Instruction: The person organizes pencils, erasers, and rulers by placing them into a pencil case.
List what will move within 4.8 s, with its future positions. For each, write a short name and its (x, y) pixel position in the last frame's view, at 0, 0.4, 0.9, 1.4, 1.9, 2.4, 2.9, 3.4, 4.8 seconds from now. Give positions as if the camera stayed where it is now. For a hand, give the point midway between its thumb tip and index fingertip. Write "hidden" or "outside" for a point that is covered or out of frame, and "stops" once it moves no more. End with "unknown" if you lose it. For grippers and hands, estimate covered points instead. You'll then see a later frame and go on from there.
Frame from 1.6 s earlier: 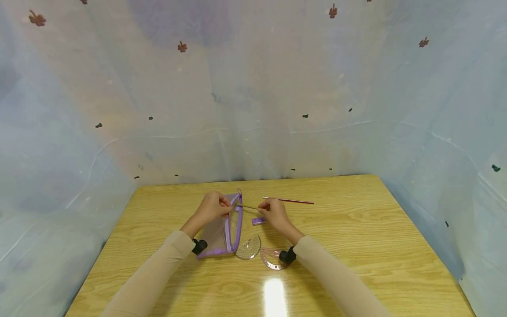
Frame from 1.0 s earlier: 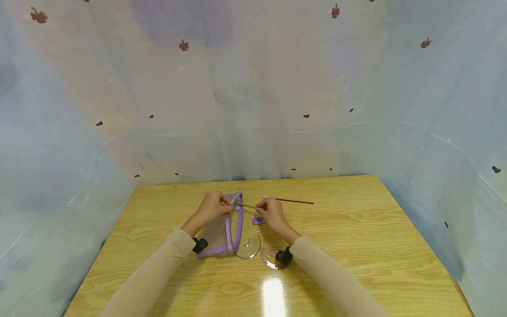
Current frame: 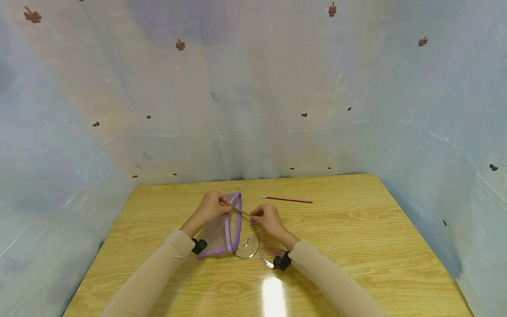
olive-brown pencil: (238, 210) (236, 213) (235, 214) (233, 217) (231, 219) (230, 223) (229, 227) hidden hidden
right hand: (247, 217) (244, 221) (241, 223) (238, 226) (235, 228) (231, 230) (230, 231) (230, 230) (242, 222)

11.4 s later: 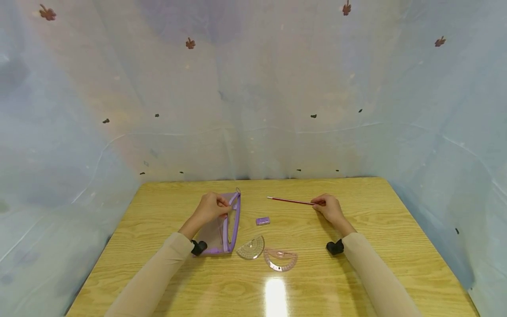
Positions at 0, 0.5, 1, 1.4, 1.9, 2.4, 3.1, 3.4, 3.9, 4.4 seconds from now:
red pencil: (292, 201) (292, 201) (293, 201) (292, 201) (293, 201) (292, 202) (290, 199) (289, 198) (283, 201) (274, 205)
right hand: (310, 204) (310, 205) (310, 204) (309, 205) (310, 206) (309, 207) (308, 206) (307, 206) (301, 208) (292, 213)

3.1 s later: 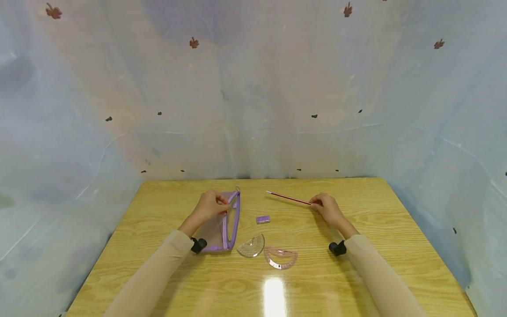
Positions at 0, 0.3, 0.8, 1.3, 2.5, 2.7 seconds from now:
red pencil: (291, 198) (289, 197) (283, 200) (274, 204) (258, 208) (255, 208)
right hand: (308, 205) (307, 205) (301, 207) (293, 211) (277, 214) (274, 215)

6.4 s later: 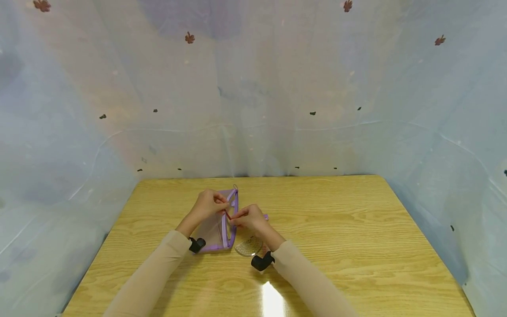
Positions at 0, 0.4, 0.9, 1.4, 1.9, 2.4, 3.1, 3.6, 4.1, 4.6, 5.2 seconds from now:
red pencil: (227, 215) (224, 217) (218, 225) stops
right hand: (227, 222) (224, 224) (223, 223) (226, 222) (230, 219) (236, 215) (246, 212) (254, 212) (259, 213) (261, 216) (261, 219)

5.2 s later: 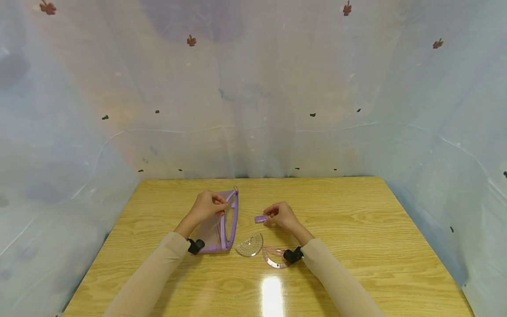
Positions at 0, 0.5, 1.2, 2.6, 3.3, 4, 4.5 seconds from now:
purple eraser: (261, 218) (262, 218) (261, 218) (257, 217) (253, 216) (245, 215) (239, 216)
right hand: (261, 220) (261, 221) (261, 220) (257, 219) (253, 218) (244, 218) (238, 219)

